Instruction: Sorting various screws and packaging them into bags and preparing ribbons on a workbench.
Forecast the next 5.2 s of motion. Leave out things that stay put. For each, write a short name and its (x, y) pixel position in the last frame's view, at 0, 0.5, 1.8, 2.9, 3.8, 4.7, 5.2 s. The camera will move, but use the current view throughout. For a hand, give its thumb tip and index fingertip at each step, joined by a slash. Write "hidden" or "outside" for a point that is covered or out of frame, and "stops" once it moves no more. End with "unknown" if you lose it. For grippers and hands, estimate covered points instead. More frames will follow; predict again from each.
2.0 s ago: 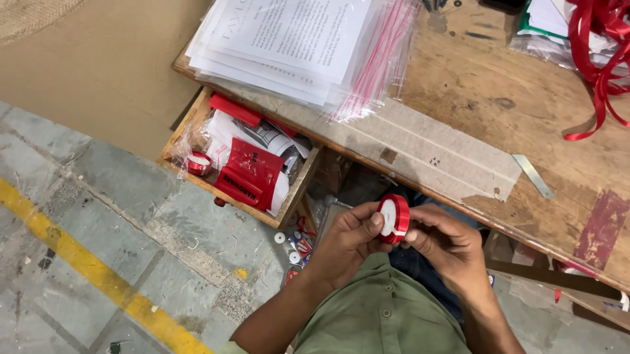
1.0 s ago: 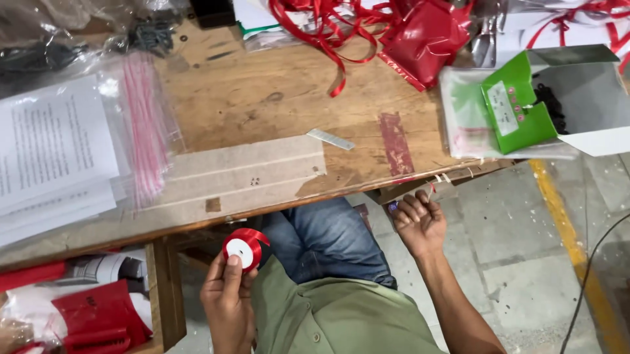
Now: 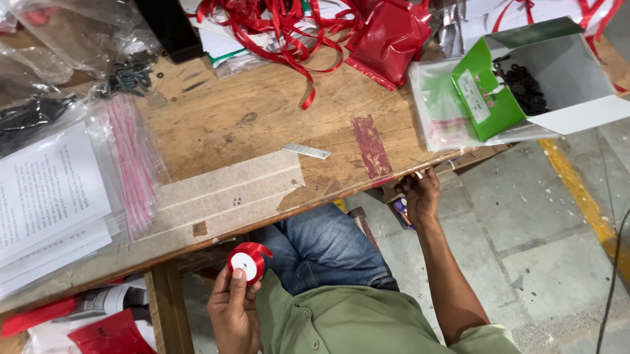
red ribbon spool: (246, 264) (269, 265) outside hidden hidden hidden hidden
small white tape strip: (418, 176) (402, 177) hidden hidden hidden hidden hidden
wooden drawer: (98, 319) (98, 319) (98, 319) (54, 329) hidden hidden hidden
red plastic pouch: (389, 41) (389, 41) (389, 41) (389, 41) (389, 41) (389, 41) (381, 30)
left hand: (238, 270)/(241, 256) (258, 269)/(263, 250) outside (96, 305)/(36, 320) (256, 209)/(254, 202) (249, 212)/(246, 204) (251, 213)/(249, 206)
right hand: (420, 170)/(417, 165) (339, 227)/(338, 208) (275, 253)/(272, 247) (296, 221)/(267, 207) (353, 250)/(348, 243) (398, 40)/(404, 14) (407, 23)/(413, 14)

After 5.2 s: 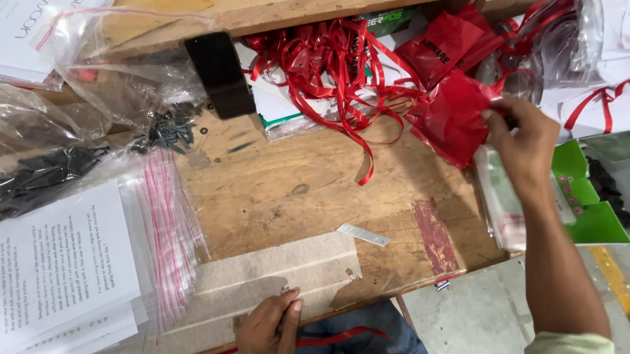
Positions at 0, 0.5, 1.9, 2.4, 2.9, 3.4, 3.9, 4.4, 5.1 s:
red plastic pouch: (456, 116) (311, 245) (468, 118) hidden hidden hidden hidden hidden hidden
clear plastic bag of black screws: (47, 172) (47, 172) (47, 172) (47, 172) (85, 181) (119, 189) (135, 169) (145, 187) (158, 196)
left hand: (298, 301)/(296, 292) (321, 269)/(306, 236) (303, 206)/(288, 180) (160, 263)/(149, 250) (175, 284)/(170, 272) (139, 292)/(127, 283) (136, 287)/(33, 313) (129, 252)/(115, 240) (136, 267)/(122, 255)
right hand: (487, 116)/(494, 108) (342, 226)/(338, 214) (462, 141)/(472, 129) unknown

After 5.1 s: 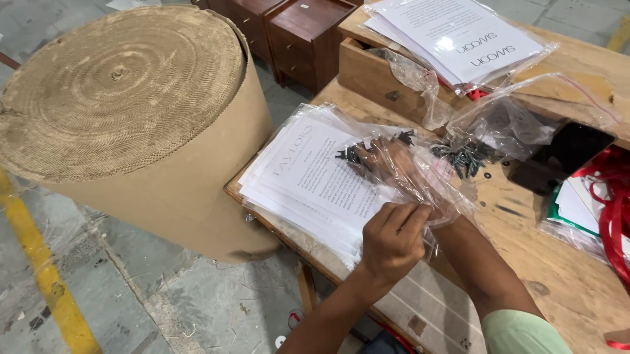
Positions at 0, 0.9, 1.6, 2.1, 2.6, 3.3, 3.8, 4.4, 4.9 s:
clear plastic bag of black screws: (399, 167) (388, 164) (394, 151) (407, 153) (379, 148) (389, 156) (400, 133) (386, 106) (370, 101)
pile of black screws: hidden hidden (527, 252) (521, 267) stops
left hand: (418, 215)/(425, 203) (415, 206)/(427, 192) (420, 183)/(429, 172) (424, 186)/(432, 174) (420, 196)/(431, 184) (405, 196)/(412, 182) (382, 100)/(385, 94) (351, 110)/(302, 82) (388, 118)/(366, 86)
right hand: (360, 167)/(361, 145) (406, 164)/(395, 159) (520, 253)/(513, 261) (539, 264)/(538, 251) (395, 180)/(391, 161) (361, 155)/(365, 143) (425, 161)/(404, 151) (548, 280)/(542, 258) (538, 335)/(546, 309)

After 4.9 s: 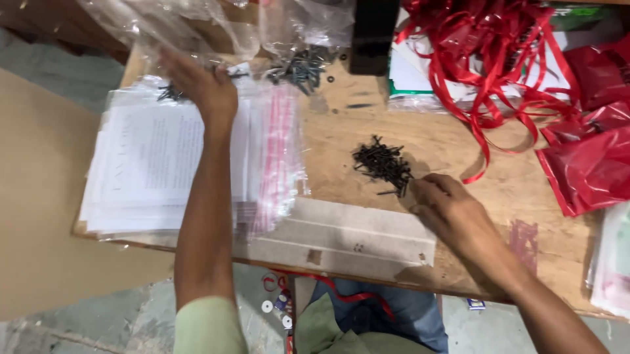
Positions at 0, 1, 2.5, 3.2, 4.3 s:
clear plastic bag of black screws: (182, 64) (196, 78) stops
pile of black screws: (383, 164) (383, 164) (309, 123) (318, 129) (318, 129)
left hand: (220, 71)/(164, 49) (382, 202)/(389, 183) (326, 191)/(327, 172) (336, 163)/(339, 146) (361, 194)/(358, 188)
right hand: (418, 209)/(417, 182) (439, 219)/(430, 189) (299, 138)/(301, 115) (365, 160)/(356, 143) (381, 179)/(381, 169)

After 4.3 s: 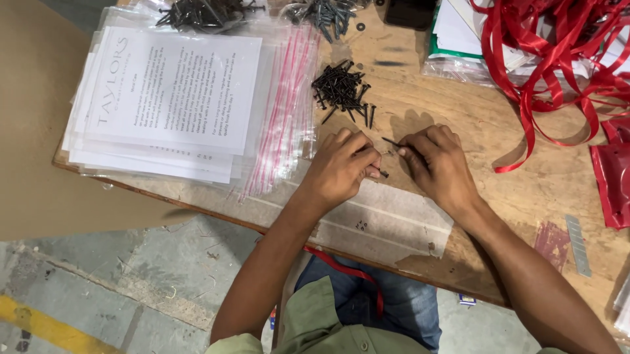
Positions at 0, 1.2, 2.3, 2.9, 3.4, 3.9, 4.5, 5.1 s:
small bunch of black screws: (380, 172) (389, 186) (401, 192) (401, 191) (392, 183) stops
left hand: (376, 171)/(374, 164) (381, 189)/(387, 178) (382, 199)/(399, 192) (386, 198)/(397, 191) (392, 198)/(386, 179) stops
right hand: (401, 156)/(402, 145) (424, 184)/(419, 169) (380, 131)/(366, 116) (407, 139)/(401, 126) (409, 167)/(400, 147) (411, 169)/(405, 154) (418, 166)/(412, 153) (409, 169)/(404, 152)

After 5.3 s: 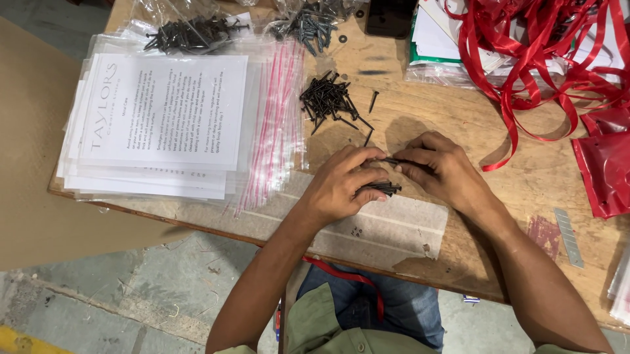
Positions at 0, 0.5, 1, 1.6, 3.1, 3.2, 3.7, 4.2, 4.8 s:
left hand: (385, 202)/(383, 176) (383, 199)/(381, 185) (383, 205)/(377, 193) (383, 203)/(378, 190) (387, 199)/(380, 184) (387, 199)/(380, 184) (388, 197)/(380, 181) (388, 196)/(389, 171) (388, 202)/(390, 157)
right hand: (401, 172)/(396, 156) (403, 173)/(390, 163) (374, 144)/(369, 132) (392, 137)/(397, 130) (397, 170)/(397, 160) (396, 169)/(396, 159) (394, 169)/(395, 159) (397, 163)/(396, 154) (408, 156)/(400, 147)

